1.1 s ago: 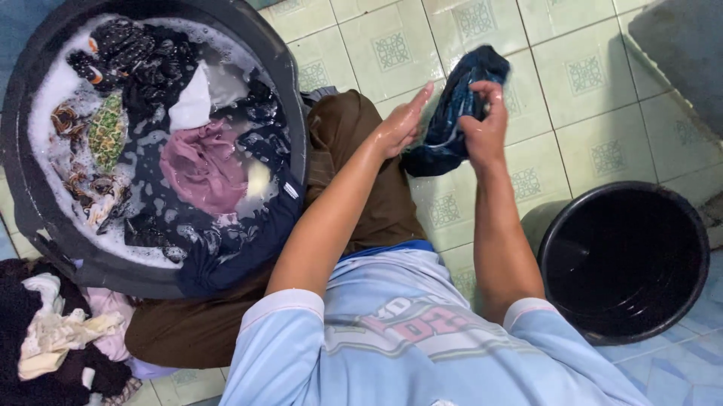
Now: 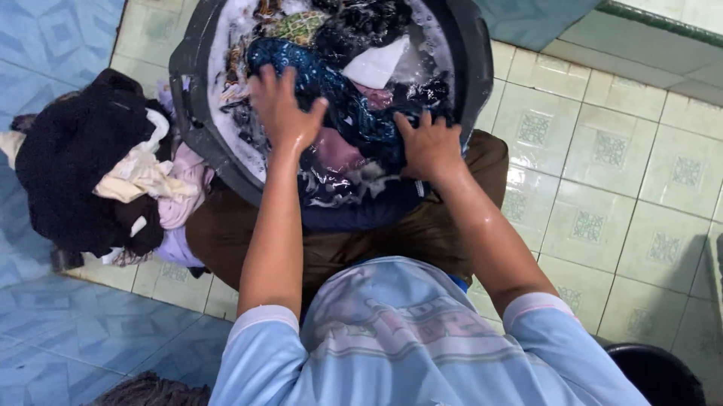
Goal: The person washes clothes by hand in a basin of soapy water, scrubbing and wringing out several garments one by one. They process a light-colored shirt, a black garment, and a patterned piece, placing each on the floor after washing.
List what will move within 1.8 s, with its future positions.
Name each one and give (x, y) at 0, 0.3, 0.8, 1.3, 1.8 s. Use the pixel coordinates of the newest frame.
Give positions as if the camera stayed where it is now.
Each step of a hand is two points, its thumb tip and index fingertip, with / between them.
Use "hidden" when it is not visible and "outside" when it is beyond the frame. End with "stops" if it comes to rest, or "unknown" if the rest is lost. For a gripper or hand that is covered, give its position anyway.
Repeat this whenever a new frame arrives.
dark blue patterned garment: (345, 104) (343, 96) (348, 89) (347, 76) (309, 80)
left hand: (319, 100)/(273, 71) (337, 123)/(301, 62) (336, 119)/(309, 59) (302, 95)/(290, 81) (318, 111)/(303, 79)
right hand: (403, 173)/(397, 115) (413, 100)/(402, 76) (361, 116)/(360, 79) (351, 94)/(355, 81) (320, 87)/(314, 57)

